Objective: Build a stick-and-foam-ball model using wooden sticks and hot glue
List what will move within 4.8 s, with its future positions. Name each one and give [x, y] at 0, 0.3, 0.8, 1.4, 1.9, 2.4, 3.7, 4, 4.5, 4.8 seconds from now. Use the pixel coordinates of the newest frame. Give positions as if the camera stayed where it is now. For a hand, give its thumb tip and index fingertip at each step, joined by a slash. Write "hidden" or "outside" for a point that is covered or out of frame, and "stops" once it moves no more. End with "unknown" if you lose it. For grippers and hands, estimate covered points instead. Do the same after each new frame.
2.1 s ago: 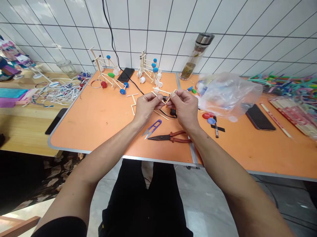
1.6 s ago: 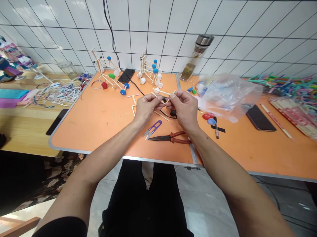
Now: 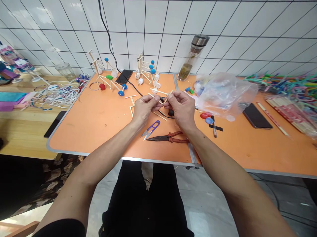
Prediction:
short wooden stick: [156, 99] [154, 98] [154, 98] [154, 99] [155, 99] [155, 99] [151, 106] [150, 119] stops
left hand: [162, 94]/[158, 100] [162, 93]/[158, 100] [162, 93]/[158, 100] [162, 93]/[159, 100] [161, 95]/[159, 99] [161, 95]/[159, 99] [150, 111]/[154, 107] [160, 101]/[159, 96] [163, 92]/[159, 94] [160, 91]/[157, 95]
right hand: [166, 91]/[168, 98] [167, 92]/[168, 97] [167, 92]/[168, 98] [166, 94]/[167, 98] [166, 94]/[167, 98] [166, 94]/[167, 98] [167, 93]/[167, 100] [165, 94]/[165, 100] [163, 94]/[165, 101] [160, 98]/[162, 99]

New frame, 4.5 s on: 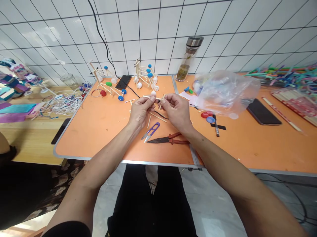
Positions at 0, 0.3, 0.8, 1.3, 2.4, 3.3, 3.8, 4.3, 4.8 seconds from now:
black hot glue gun: [165, 104] [165, 104] [165, 104] [165, 104] [165, 104] [165, 104] [165, 104] [166, 102] [168, 86]
short wooden stick: [162, 101] [161, 101] [160, 100] [161, 101] [164, 101] [163, 125] [164, 131] stops
longer wooden stick: [152, 97] [151, 97] [150, 97] [150, 97] [153, 100] [142, 100] [139, 98] stops
left hand: [159, 95]/[155, 97] [157, 94]/[154, 99] [156, 93]/[154, 97] [156, 93]/[154, 99] [161, 98]/[156, 102] [148, 98]/[146, 100] [145, 96]/[143, 98] [145, 97]/[143, 99] [145, 94]/[143, 96]
right hand: [158, 97]/[162, 103] [157, 101]/[159, 102] [157, 102]/[158, 103] [157, 102]/[159, 102] [162, 101]/[164, 104] [166, 125]/[167, 128] [182, 102]/[179, 103] [168, 109]/[171, 103] [172, 95]/[176, 91]

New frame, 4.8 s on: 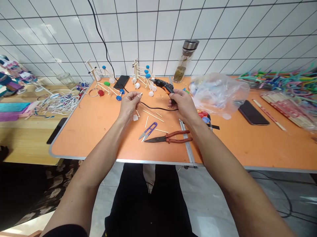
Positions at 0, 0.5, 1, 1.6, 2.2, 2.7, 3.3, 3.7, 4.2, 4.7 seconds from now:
black hot glue gun: [165, 87] [169, 85] [168, 87] [166, 88] [174, 82] [167, 86] stops
longer wooden stick: [137, 96] [137, 95] [138, 95] [137, 94] [139, 89] [136, 92] [139, 92] stops
left hand: [143, 94]/[141, 96] [144, 94]/[141, 94] [144, 93]/[141, 94] [143, 91]/[141, 93] [145, 87]/[142, 89] [142, 90]/[140, 92] [144, 89]/[143, 92] stops
right hand: [169, 96]/[173, 91] [169, 84]/[167, 94] [167, 89]/[165, 95] [163, 91]/[165, 98] [171, 86]/[170, 93] [165, 89]/[165, 96] [165, 91]/[163, 99] stops

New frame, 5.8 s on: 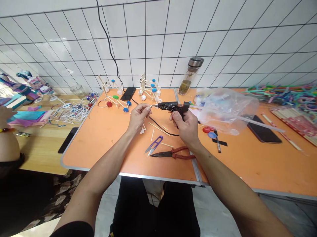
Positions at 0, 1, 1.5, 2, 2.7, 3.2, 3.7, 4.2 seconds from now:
black hot glue gun: [174, 107] [174, 107] [175, 107] [175, 108] [175, 107] [175, 107] [179, 109] [179, 115]
right hand: [173, 111]/[172, 117] [173, 111]/[173, 117] [173, 110]/[172, 117] [173, 111]/[172, 117] [174, 110]/[172, 115] [173, 111]/[171, 115] [174, 112]/[182, 110] [177, 117]/[182, 119]

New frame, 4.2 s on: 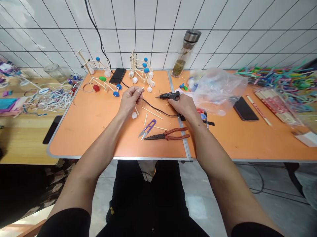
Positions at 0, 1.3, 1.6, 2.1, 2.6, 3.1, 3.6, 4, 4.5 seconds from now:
short wooden stick: [160, 128] hidden [157, 126] [160, 113] [157, 105] [159, 101] [161, 99] [159, 99] [157, 99]
longer wooden stick: [138, 92] [136, 90] [135, 88] [133, 88] [138, 94] [140, 96] [146, 96] [149, 97] [149, 97]
left hand: [145, 85]/[143, 92] [143, 84]/[140, 91] [139, 83]/[138, 89] [139, 81]/[137, 88] [142, 86]/[142, 92] [144, 91]/[144, 94] [154, 94]/[150, 99] [156, 95]/[151, 100] [157, 96]/[151, 100]
right hand: [170, 100]/[175, 102] [162, 125]/[158, 125] [162, 125]/[156, 124] [161, 114]/[158, 111] [154, 107]/[158, 105] [156, 99]/[161, 100] [157, 98]/[161, 100] [154, 99]/[158, 99] [152, 100]/[158, 102]

